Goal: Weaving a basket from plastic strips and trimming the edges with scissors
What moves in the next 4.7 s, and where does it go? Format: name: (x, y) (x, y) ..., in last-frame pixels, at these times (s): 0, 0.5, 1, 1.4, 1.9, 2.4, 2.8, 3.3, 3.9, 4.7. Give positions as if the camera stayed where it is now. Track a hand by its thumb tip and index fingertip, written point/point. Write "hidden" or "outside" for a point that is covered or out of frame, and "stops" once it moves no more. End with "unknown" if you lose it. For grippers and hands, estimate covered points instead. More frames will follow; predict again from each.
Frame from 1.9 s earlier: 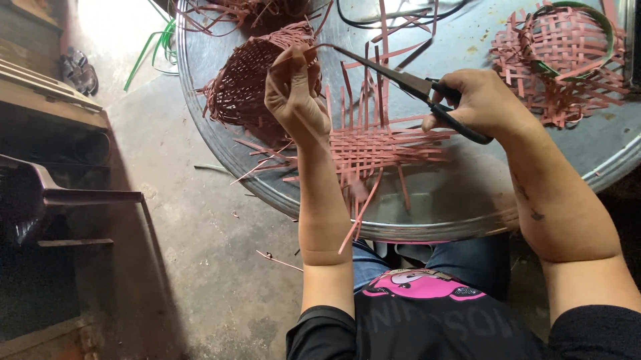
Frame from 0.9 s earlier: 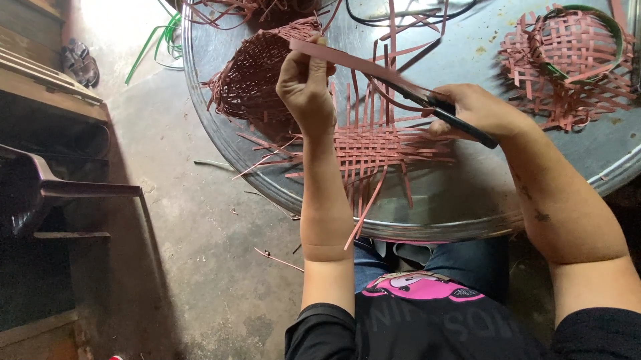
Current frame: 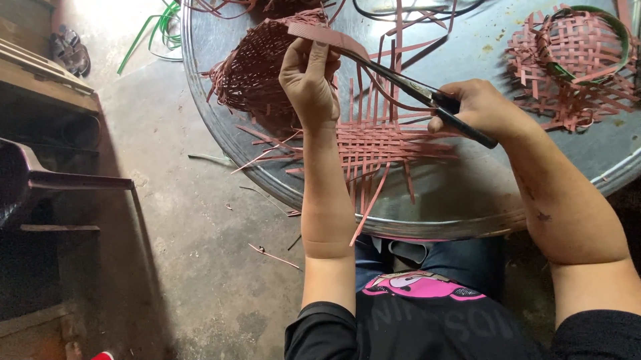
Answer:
pink plastic strip: (346, 43) (328, 47) (324, 44) (337, 45) (332, 46) (333, 48) (340, 46) (341, 44) (346, 44) (348, 44)
left hand: (321, 42)/(321, 37) (315, 39)/(313, 33) (301, 38)/(305, 37) (320, 45)/(318, 35) (318, 44)/(317, 39) (316, 40)/(318, 46) (322, 41)/(326, 47) (322, 34)/(318, 35) (330, 44)/(330, 43) (339, 42)/(339, 42)
right hand: (427, 125)/(441, 118) (427, 127)/(443, 115) (425, 123)/(440, 111) (429, 127)/(438, 108) (424, 126)/(438, 118) (424, 127)/(441, 118) (424, 127)/(448, 118) (425, 122)/(445, 105) (431, 121)/(437, 106) (427, 119)/(437, 112)

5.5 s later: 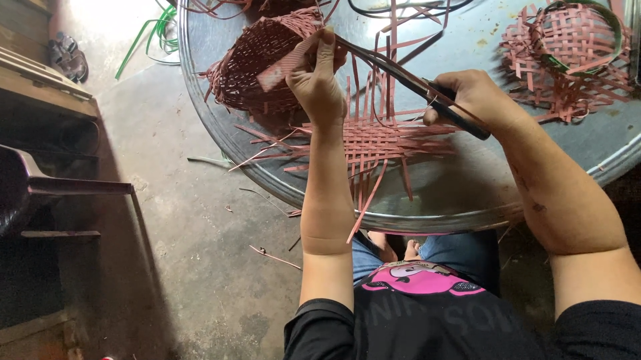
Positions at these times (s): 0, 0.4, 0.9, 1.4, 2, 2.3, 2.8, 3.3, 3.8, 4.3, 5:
black-handled scissors: (421, 88) (421, 79) (422, 79) (422, 79) (418, 82) (419, 80) (418, 77) (423, 77) stops
pink plastic strip: (339, 41) (336, 31) (327, 35) (341, 36) (332, 38) (331, 37) (329, 39) (344, 37) (342, 35) (340, 36) (351, 42)
left hand: (330, 39)/(330, 34) (328, 41)/(324, 30) (314, 40)/(315, 39) (336, 41)/(334, 44) (324, 40)/(324, 43) (322, 39)/(326, 47) (321, 40)/(325, 48) (338, 43)/(337, 45) (332, 42)/(333, 44) (313, 41)/(311, 41) (337, 43)/(334, 44)
right hand: (421, 116)/(438, 109) (424, 115)/(441, 99) (428, 121)/(439, 95) (425, 117)/(443, 98) (420, 122)/(440, 103) (421, 121)/(440, 102) (424, 122)/(440, 94) (425, 119)/(439, 91) (423, 116)/(447, 90) stops

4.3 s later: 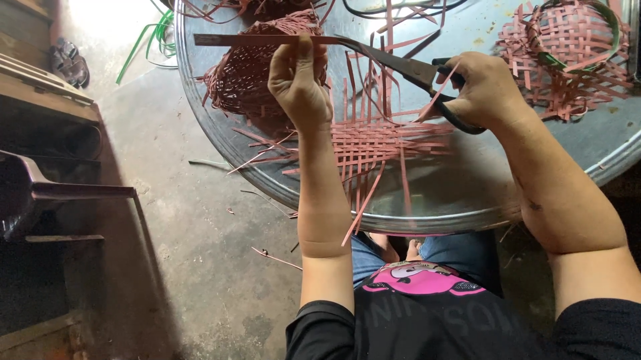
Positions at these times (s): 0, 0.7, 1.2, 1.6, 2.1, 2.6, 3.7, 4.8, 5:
pink plastic strip: (333, 40) (343, 46) (341, 47) (344, 46) (340, 46) (360, 46) (335, 52) stops
left hand: (305, 46)/(303, 45) (329, 47)/(326, 49) (328, 48)/(325, 52) (328, 48)/(321, 50) (306, 47)/(307, 44) (331, 48)/(325, 47) (298, 53)/(293, 47) (318, 56)/(313, 53) (322, 55)/(316, 53)
right hand: (421, 118)/(441, 82) (424, 125)/(440, 87) (426, 121)/(442, 90) (426, 118)/(445, 85) (428, 117)/(446, 76) (424, 122)/(446, 76) (428, 121)/(451, 69) (428, 123)/(446, 74) (432, 117)/(450, 69)

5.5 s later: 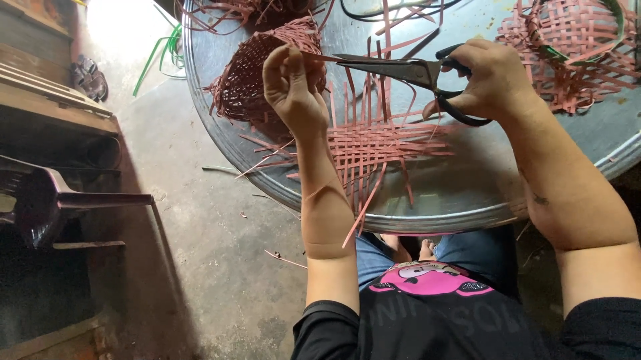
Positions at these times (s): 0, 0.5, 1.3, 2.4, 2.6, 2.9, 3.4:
pink plastic strip: (330, 59) (341, 56) (329, 56) (336, 54) (332, 54) (328, 50) (331, 40)
left hand: (296, 58)/(293, 51) (320, 55)/(314, 50) (314, 57)/(308, 51) (327, 57)/(319, 47) (324, 56)/(317, 48) (325, 57)/(314, 42) (333, 54)/(325, 35)
right hand: (428, 116)/(449, 63) (427, 118)/(445, 61) (427, 116)/(445, 67) (428, 120)/(439, 63) (426, 116)/(437, 65) (427, 114)/(443, 65) (439, 121)/(444, 76)

